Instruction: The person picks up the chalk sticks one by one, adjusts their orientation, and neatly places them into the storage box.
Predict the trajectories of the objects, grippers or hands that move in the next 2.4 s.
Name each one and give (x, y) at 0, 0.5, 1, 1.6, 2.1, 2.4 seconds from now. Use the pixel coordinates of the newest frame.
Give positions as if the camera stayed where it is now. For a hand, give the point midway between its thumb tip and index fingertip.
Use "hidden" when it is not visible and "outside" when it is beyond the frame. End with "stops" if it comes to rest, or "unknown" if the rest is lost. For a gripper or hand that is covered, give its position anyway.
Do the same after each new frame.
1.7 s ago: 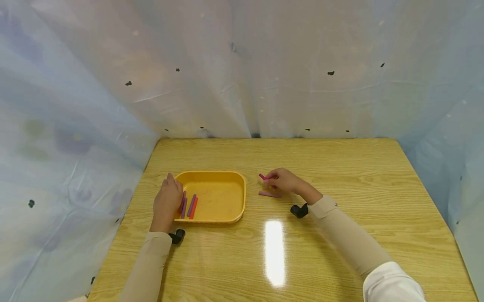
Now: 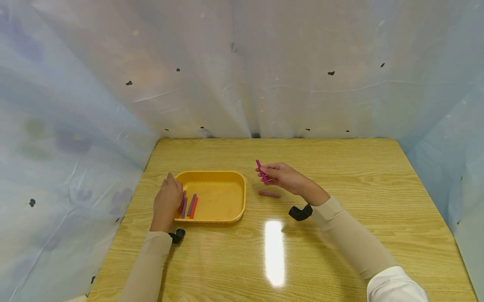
magenta chalk stick: (262, 172) (254, 173) (244, 176) (234, 181) (226, 185) (220, 188)
right hand: (257, 170) (250, 172) (240, 176) (229, 181) (219, 186) (215, 189)

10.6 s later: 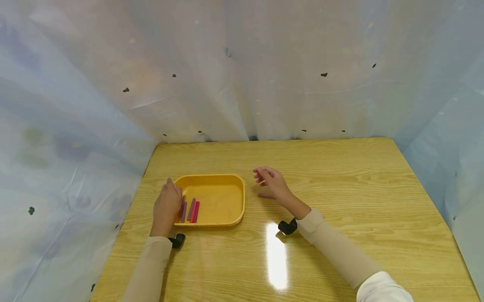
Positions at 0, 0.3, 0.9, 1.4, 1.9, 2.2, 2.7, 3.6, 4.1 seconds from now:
light pink chalk stick: (268, 196) (268, 196) (267, 197) (268, 197) (267, 197) (266, 197) (265, 190) (256, 184) (240, 186)
right hand: (253, 171) (260, 176) (260, 194) (260, 198) (261, 198) (260, 196) (260, 188) (253, 180) (235, 182)

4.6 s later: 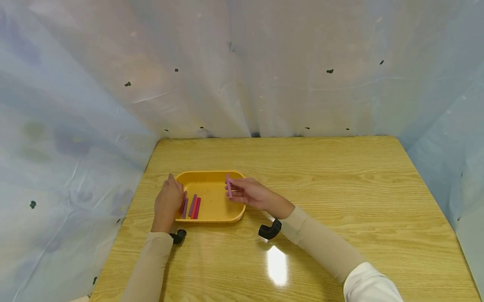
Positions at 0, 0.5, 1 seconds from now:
light pink chalk stick: (229, 187) (223, 188) (216, 191)
right hand: (224, 182) (218, 184) (211, 188)

